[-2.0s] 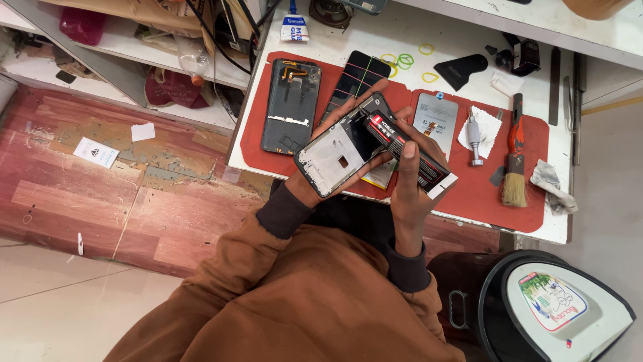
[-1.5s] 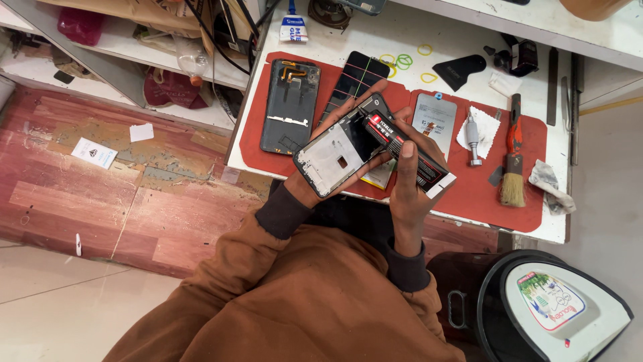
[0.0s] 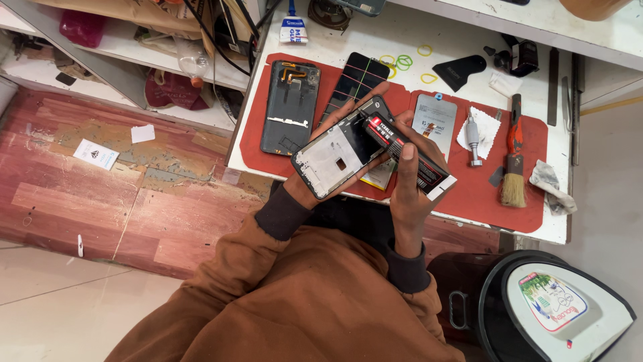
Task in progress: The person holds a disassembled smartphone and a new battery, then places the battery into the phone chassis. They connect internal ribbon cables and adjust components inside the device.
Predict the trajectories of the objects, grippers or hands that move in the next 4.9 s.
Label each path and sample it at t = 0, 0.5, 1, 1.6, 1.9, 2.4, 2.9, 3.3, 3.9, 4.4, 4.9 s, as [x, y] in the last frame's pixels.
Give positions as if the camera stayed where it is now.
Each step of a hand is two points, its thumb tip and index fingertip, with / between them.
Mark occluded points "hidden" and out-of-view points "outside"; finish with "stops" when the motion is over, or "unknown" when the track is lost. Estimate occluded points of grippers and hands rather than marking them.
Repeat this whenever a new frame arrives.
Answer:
black and red glue tube: [407, 155] [412, 152] [412, 152] [414, 151] [417, 151] [420, 151] [421, 150] stops
right hand: [408, 149]/[403, 128] [412, 145]/[408, 126] [412, 146]/[408, 126] [414, 144]/[411, 125] [417, 143]/[413, 124] [419, 144]/[416, 123] [421, 142]/[419, 123] [422, 143]/[419, 124] [425, 142]/[423, 124] stops

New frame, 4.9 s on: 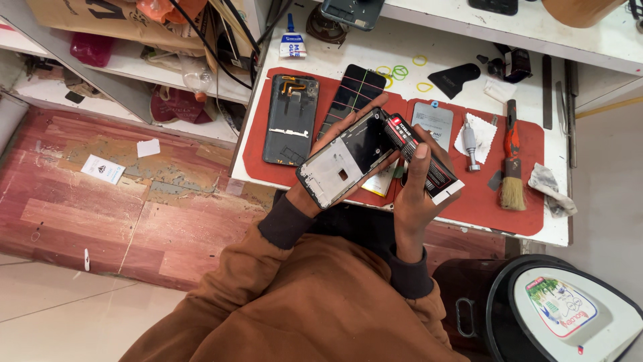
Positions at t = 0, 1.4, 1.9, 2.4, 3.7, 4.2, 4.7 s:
black and red glue tube: [421, 157] [423, 163] [422, 162] [421, 164] [403, 164] stops
left hand: [348, 112]/[384, 95] [346, 111]/[384, 94] [348, 111]/[384, 94] [347, 111]/[380, 92] [324, 125]/[371, 86] stops
right hand: [421, 149]/[419, 134] [424, 150]/[420, 138] [422, 149]/[420, 137] [425, 153]/[421, 139] [406, 162]/[400, 138] [408, 164]/[403, 140] [413, 165]/[406, 140]

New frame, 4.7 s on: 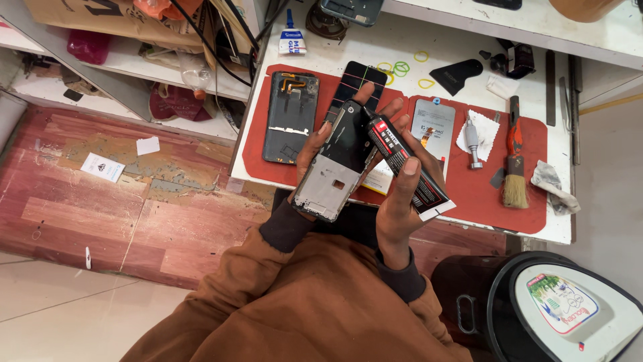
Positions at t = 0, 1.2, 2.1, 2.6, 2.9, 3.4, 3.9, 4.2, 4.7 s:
smartphone chassis frame: [337, 162] [337, 160] [303, 218] [319, 204] [320, 239] [326, 219] [312, 216] [296, 224] [290, 237]
black and red glue tube: [407, 166] [427, 167] [364, 156] [356, 236] [356, 236] [356, 236] [358, 237] [374, 246] [425, 225]
left hand: [323, 122]/[371, 83] [318, 120]/[361, 83] [258, 195]/[359, 123] [302, 183]/[368, 137] [328, 228]/[384, 219] [326, 195]/[354, 196] [310, 175]/[347, 191] [308, 183]/[346, 202] [310, 222]/[355, 216]
right hand: [414, 164]/[407, 138] [450, 172]/[428, 146] [430, 175]/[382, 140] [392, 122]/[389, 109] [378, 132]/[383, 120] [482, 186]/[467, 195] [362, 244]/[373, 223] [380, 254]/[392, 232] [464, 193]/[529, 191]

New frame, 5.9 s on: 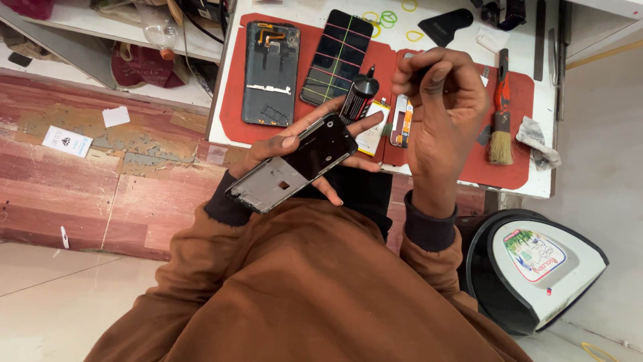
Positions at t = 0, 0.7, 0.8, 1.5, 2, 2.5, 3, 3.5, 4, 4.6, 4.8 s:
smartphone chassis frame: [293, 164] [296, 171] [296, 171] [295, 172] [296, 171] [295, 171] [292, 159] [285, 152] [285, 148] [278, 152] [279, 148]
orange-handled paintbrush: [501, 111] [501, 111] [501, 111] [501, 111] [501, 111] [501, 111] [516, 120] [329, 197] [377, 231] [328, 189] [312, 175]
small black glue cap: [417, 73] [398, 68] [398, 69] [395, 70] [380, 87] [377, 77] [363, 78] [366, 62] [361, 73] [359, 69] [370, 66]
left hand: [290, 138]/[353, 89] [298, 147]/[357, 98] [296, 146]/[357, 97] [294, 146]/[358, 98] [295, 149]/[356, 100] [289, 145]/[350, 94] [284, 121]/[344, 90] [272, 106]/[340, 91] [271, 99]/[334, 89] [268, 101]/[335, 93] [267, 98]/[341, 93]
right hand: [437, 67]/[418, 70] [419, 49]/[388, 48] [420, 51]/[387, 50] [415, 54]/[386, 53] [387, 65]/[374, 45] [443, 52]/[454, 29] [510, 99]/[529, 85] [320, 204]/[305, 193] [369, 217]/[369, 224] [327, 146]/[326, 134] [323, 162]/[315, 156]

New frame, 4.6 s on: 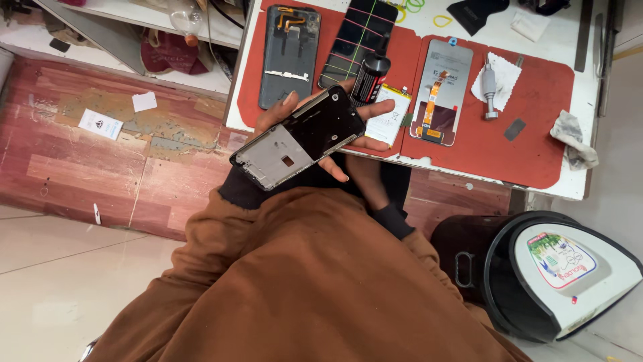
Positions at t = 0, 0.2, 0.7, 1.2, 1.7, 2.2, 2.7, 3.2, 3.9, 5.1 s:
smartphone chassis frame: [297, 139] [298, 134] [296, 119] [301, 110] [312, 103] [313, 107] [315, 111] [317, 113] [315, 116] [313, 122]
black and red glue tube: [370, 79] [377, 78] [371, 52] [379, 37] [383, 33] [391, 51] [389, 54] [389, 58] [386, 62] [385, 65]
orange-handled paintbrush: [346, 178] [330, 164] [449, 169] [428, 176] [483, 220] [440, 197] [393, 173] [361, 165] [353, 159] [497, 207]
small black glue cap: [383, 52] [394, 50] [378, 33] [385, 23] [393, 7] [399, 30] [396, 37] [399, 43] [395, 51] [393, 61]
left hand: [288, 87]/[357, 79] [287, 84]/[362, 79] [281, 62]/[369, 52] [289, 48]/[364, 44] [296, 39]/[367, 37] [299, 46]/[380, 45] [301, 51]/[382, 48] [298, 52]/[379, 47] [296, 57]/[379, 51] [295, 58]/[383, 48]
right hand: [346, 135]/[345, 123] [342, 151]/[333, 145] [455, 152]/[450, 154] [432, 171]/[431, 173] [468, 182]/[465, 187] [468, 156]/[469, 153] [418, 166]/[410, 170] [371, 168]/[378, 155] [356, 145]/[350, 136] [523, 181]/[522, 185]

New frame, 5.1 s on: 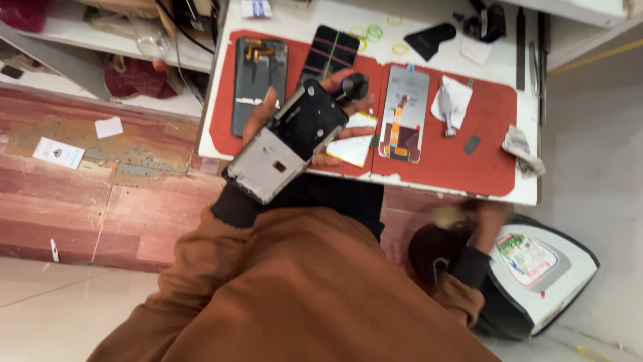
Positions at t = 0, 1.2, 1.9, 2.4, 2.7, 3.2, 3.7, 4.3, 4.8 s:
smartphone chassis frame: [286, 142] [350, 112] [313, 72] [283, 44] [286, 53] [298, 75] [325, 98] [334, 109] [334, 110]
black and red glue tube: [351, 89] [434, 41] [429, 20] [463, 8] stops
orange-handled paintbrush: [464, 212] [510, 102] stops
small black glue cap: [358, 84] [420, 39] [412, 25] [421, 23] stops
left hand: [266, 83]/[349, 72] [356, 47]/[423, 69] [292, 3]/outside outside [248, 4]/outside [226, 10]/outside [279, 38]/[330, 16] [307, 48]/[349, 35] [308, 49]/[348, 36]
right hand: [485, 187]/[485, 190] [429, 49]/[418, 37] [418, 33]/[419, 20] [411, 81]/[412, 51] [355, 131]/[350, 100] [372, 121]/[370, 102] [445, 66]/[438, 49] [432, 59]/[430, 55] [433, 63]/[428, 55]

